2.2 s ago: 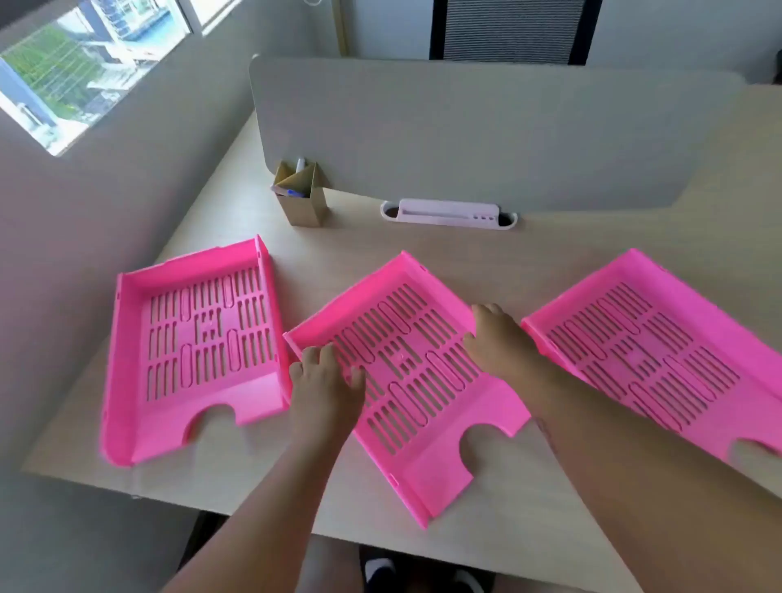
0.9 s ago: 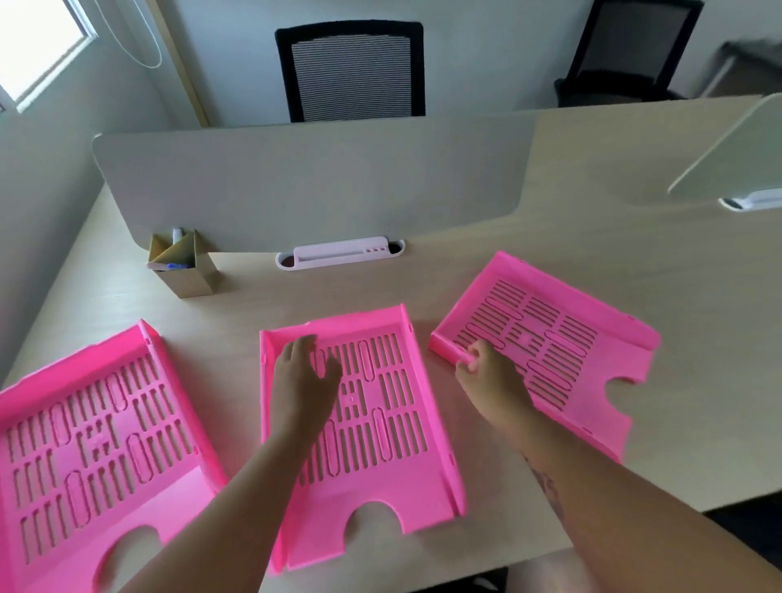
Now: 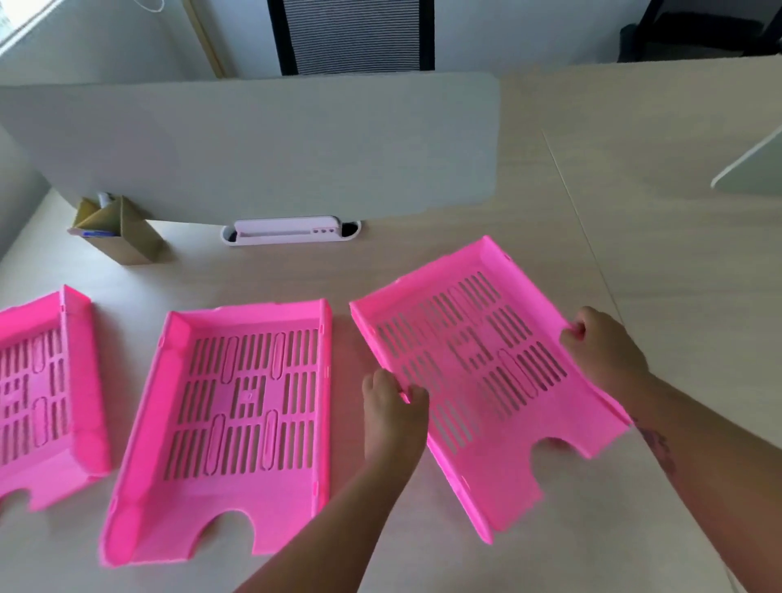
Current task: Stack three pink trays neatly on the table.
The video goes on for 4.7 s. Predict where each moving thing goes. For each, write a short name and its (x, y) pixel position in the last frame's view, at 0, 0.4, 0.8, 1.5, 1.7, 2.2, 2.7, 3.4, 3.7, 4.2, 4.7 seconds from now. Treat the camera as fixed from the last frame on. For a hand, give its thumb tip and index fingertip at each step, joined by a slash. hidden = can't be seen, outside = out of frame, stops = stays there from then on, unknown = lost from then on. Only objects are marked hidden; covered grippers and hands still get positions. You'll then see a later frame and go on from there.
pink plastic letter tray: (483, 373) (270, 395) (149, 442) (197, 410) (227, 391) (205, 402) stops
pink plastic letter tray: (31, 403) (31, 403) (31, 403) (31, 403) (31, 403) (31, 403) (71, 395) (102, 321) (243, 298) (286, 338) (287, 341)
left hand: (410, 388)/(405, 396) (181, 352)/(180, 360) (99, 391)/(95, 401) (139, 356)/(167, 377) (165, 338)/(191, 366) outside outside outside (42, 386)/(39, 421) (105, 435)/(105, 472) (118, 472)/(140, 446)
right hand: (572, 328)/(580, 341) (400, 362)/(405, 377) (299, 406)/(305, 411) (326, 385)/(338, 380) (343, 372)/(361, 365) (86, 341)/(115, 306) (83, 406)/(108, 388) (112, 340)/(119, 349) (292, 344)/(276, 368) (339, 407)/(346, 404) (329, 430)/(341, 407)

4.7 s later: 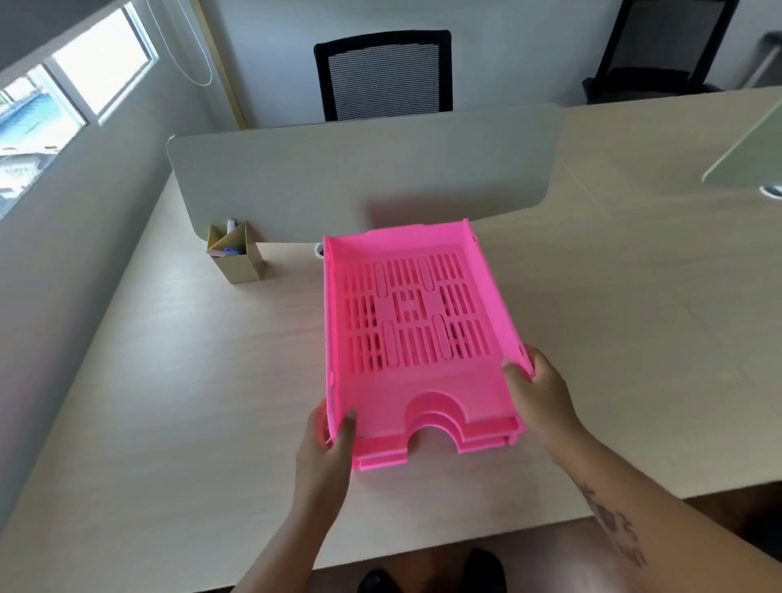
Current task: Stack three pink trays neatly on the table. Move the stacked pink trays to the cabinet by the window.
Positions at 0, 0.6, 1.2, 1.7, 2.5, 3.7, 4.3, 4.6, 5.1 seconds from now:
pink plastic letter tray: (418, 364) (418, 367) (325, 396) hidden hidden hidden hidden hidden hidden
pink plastic letter tray: (415, 346) (417, 349) (310, 374) hidden hidden hidden hidden hidden hidden
pink plastic letter tray: (413, 324) (413, 322) (272, 324) hidden hidden hidden hidden hidden hidden
left hand: (357, 408)/(347, 400) (350, 409)/(360, 402) (225, 534)/(239, 507) unknown
right hand: (509, 361)/(505, 349) (495, 382)/(483, 384) (431, 336)/(399, 340) unknown

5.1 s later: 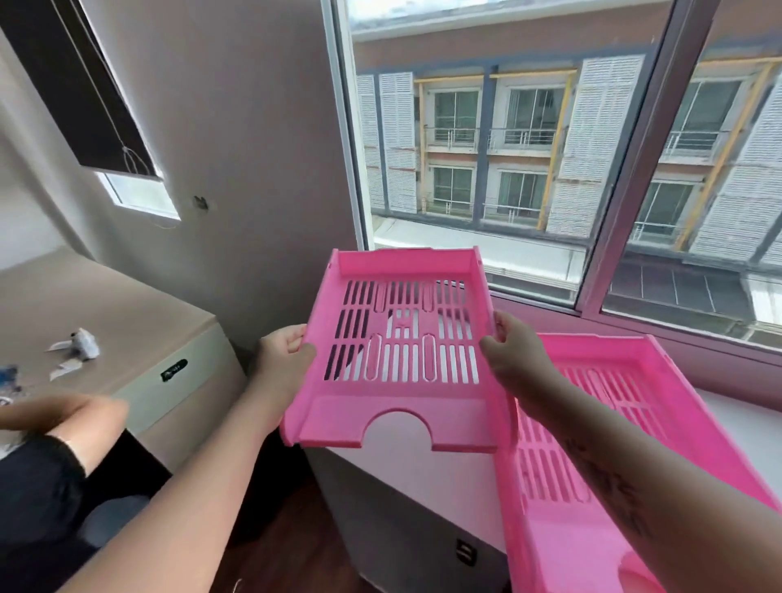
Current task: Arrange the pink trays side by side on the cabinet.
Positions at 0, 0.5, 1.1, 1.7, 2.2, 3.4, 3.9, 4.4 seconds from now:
pink plastic letter tray: (611, 455) (611, 455) (611, 455) (602, 449) (611, 442) outside outside outside
pink plastic letter tray: (402, 342) (397, 391) stops
left hand: (308, 349)/(321, 329) (313, 398)/(334, 378) (401, 350)/(399, 339) (506, 407)/(495, 406) (528, 372)/(530, 384) outside/(774, 512) outside/(736, 470) (737, 512)/(691, 460)
right hand: (489, 342)/(470, 326) (467, 390)/(469, 372) (521, 333)/(515, 324) (724, 458)/(707, 390) (747, 496)/(772, 431) outside outside outside

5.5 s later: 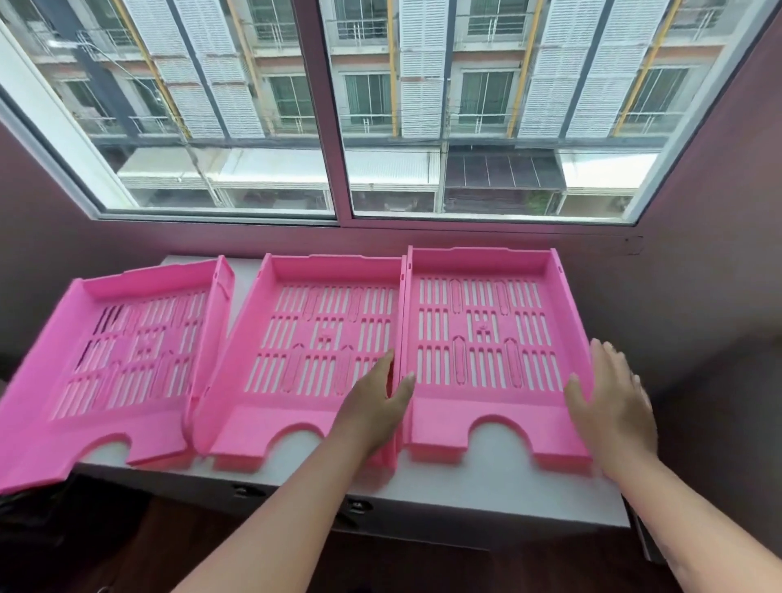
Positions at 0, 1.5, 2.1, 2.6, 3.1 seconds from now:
pink plastic letter tray: (315, 355) (315, 355) (308, 324) stops
pink plastic letter tray: (486, 348) (483, 336) (466, 333) stops
pink plastic letter tray: (132, 364) (132, 364) (154, 331) (173, 317) (172, 317)
left hand: (419, 373)/(393, 343) (263, 345)/(227, 320) (223, 333)/(231, 334) (235, 348)/(227, 322) (224, 376)/(211, 363)
right hand: (575, 380)/(595, 345) (391, 360)/(421, 324) (397, 366)/(415, 325) (389, 361)/(410, 322) (384, 387)/(413, 348)

